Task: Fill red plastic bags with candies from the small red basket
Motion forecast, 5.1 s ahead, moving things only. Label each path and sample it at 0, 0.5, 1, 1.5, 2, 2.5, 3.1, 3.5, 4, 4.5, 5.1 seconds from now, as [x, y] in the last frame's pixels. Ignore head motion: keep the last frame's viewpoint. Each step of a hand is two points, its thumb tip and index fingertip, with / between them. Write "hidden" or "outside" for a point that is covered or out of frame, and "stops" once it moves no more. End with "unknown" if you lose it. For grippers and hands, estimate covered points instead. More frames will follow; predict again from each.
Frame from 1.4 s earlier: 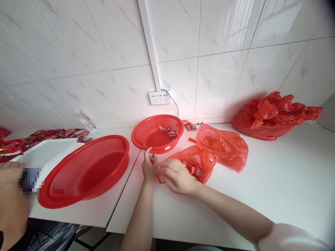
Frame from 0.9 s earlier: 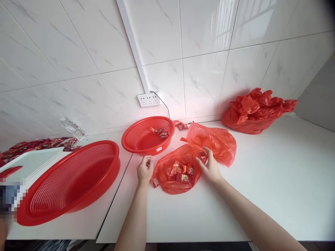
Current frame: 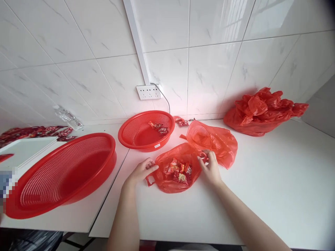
red plastic bag: [177, 169] [177, 167] [178, 162] [176, 165] [175, 161] [181, 155] [181, 158] [183, 151] [191, 155] [182, 159] [294, 171]
left hand: [157, 166]/[154, 168] [136, 162]/[137, 161] [185, 148]/[187, 137] [179, 135]/[184, 143] [178, 132]/[185, 140] [184, 144]/[183, 151] [169, 131]/[180, 127] [157, 128]/[165, 131] [166, 143]/[156, 156] [165, 144]/[163, 137] [167, 147]/[165, 143]
right hand: [200, 157]/[202, 154] [213, 143]/[213, 148] [192, 139]/[186, 139] [191, 135]/[188, 136] [189, 131]/[191, 136] [189, 135]/[181, 134] [189, 131]/[187, 136] [220, 113]/[212, 126] [216, 120]/[219, 133] [184, 159]/[183, 157] [323, 166]/[307, 162]

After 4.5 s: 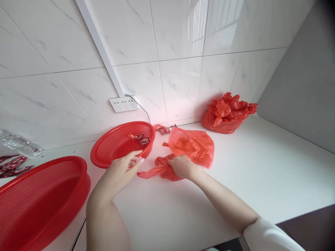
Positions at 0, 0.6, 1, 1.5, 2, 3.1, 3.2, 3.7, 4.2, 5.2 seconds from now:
red plastic bag: [167, 169] [262, 162] [289, 144] stops
red plastic bag: [192, 146] [192, 146] [192, 146] [189, 151] [171, 168] [172, 157] [173, 157] [172, 157] [172, 156] [166, 176]
left hand: [144, 158]/[144, 151] [147, 161]/[147, 156] [152, 162]/[153, 158] [169, 168]/[168, 173] [166, 164]/[168, 167] [171, 155]/[164, 148] [171, 155]/[164, 149] [172, 155]/[165, 148] [172, 153]/[165, 146] [163, 188]/[159, 189]
right hand: [168, 169]/[167, 167] [279, 156]/[268, 153] [194, 155]/[190, 157] [173, 166]/[170, 158] [168, 178]/[165, 170] [173, 156]/[175, 153] [173, 156]/[175, 153] [174, 152]/[179, 149] [173, 151]/[175, 149] [183, 178]/[173, 161]

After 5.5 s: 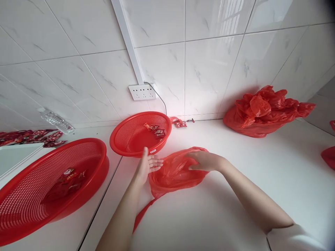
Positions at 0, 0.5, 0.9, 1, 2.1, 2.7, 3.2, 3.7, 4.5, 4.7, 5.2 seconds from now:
red mesh basket with white sticker: [141, 134] [149, 129] [159, 122] [159, 120] [158, 124] [153, 121] [166, 123] [159, 122] [162, 121] [160, 122] [163, 122]
dark red and white wrapped candy: hidden hidden hidden hidden hidden [180, 162] [171, 168] stops
red and white wrapped candy: hidden hidden hidden hidden hidden hidden [176, 150] [182, 170] stops
red candy with white label: hidden hidden hidden hidden hidden hidden [166, 153] [166, 153] [177, 146] [180, 170] [180, 179]
small red wrapped candy: hidden hidden hidden hidden hidden hidden hidden [174, 144] [174, 144] [174, 144] [180, 147]
left hand: [150, 150]/[160, 158] [153, 159]/[158, 156] [158, 163]/[163, 158] [159, 164]/[164, 158] [160, 163]/[167, 159] [155, 162]/[160, 158] [161, 165]/[165, 163] [160, 163]/[164, 161] stops
right hand: [190, 168]/[184, 157] [182, 172]/[173, 162] [184, 158]/[179, 154] [182, 155]/[178, 152] [181, 154]/[176, 152] [182, 159]/[179, 164] [181, 151]/[177, 149] [182, 153]/[178, 155] [178, 150]/[176, 148] [179, 160]/[177, 160] [185, 147]/[181, 146]

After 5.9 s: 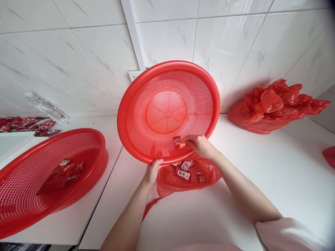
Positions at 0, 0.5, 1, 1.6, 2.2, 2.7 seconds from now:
red mesh basket with white sticker: [169, 113] [166, 112] [171, 113] [177, 114] [161, 112] [146, 102]
orange-red wrapped candy: [182, 144] [183, 158] [183, 159] hidden hidden hidden
red candy with round white logo: [176, 140] [176, 140] [176, 140] [181, 152] [186, 167] [192, 179]
left hand: [164, 158]/[169, 155] [164, 158]/[170, 157] [164, 159]/[170, 157] [166, 159]/[169, 157] [161, 157]/[169, 156] [155, 152]/[161, 147]
right hand: [188, 142]/[182, 142] [189, 155]/[182, 158] [189, 155]/[183, 159] [181, 164]/[175, 144] [183, 160]/[180, 159] [186, 144]/[185, 137]

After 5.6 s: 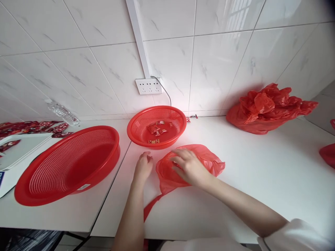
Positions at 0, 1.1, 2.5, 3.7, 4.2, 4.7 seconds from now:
red plastic bag: [187, 167] [188, 164] [187, 163] [208, 151] [188, 144] [186, 143]
left hand: [154, 154]/[154, 154] [159, 170]/[157, 179] [157, 168]/[157, 168] unknown
right hand: [174, 166]/[170, 162] [221, 153]/[218, 155] [215, 159]/[214, 161] [205, 136]/[201, 132] [204, 128]/[207, 118] [200, 126]/[190, 129]

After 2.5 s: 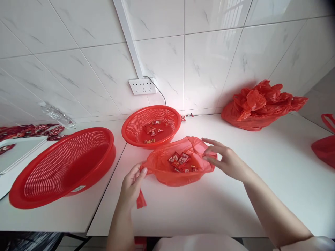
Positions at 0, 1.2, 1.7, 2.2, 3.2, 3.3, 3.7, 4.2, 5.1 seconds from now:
red plastic bag: [179, 162] [197, 149] [179, 144] [177, 142] [179, 160] [178, 160] [178, 155] [177, 145] [177, 152]
right hand: [205, 157]/[205, 159] [194, 135]/[190, 132] [195, 128]/[199, 117] [190, 126]/[181, 129] [182, 139]/[179, 146] [184, 136]/[180, 144] [191, 130]/[188, 126] [188, 140]/[183, 133] [188, 148]/[175, 140]

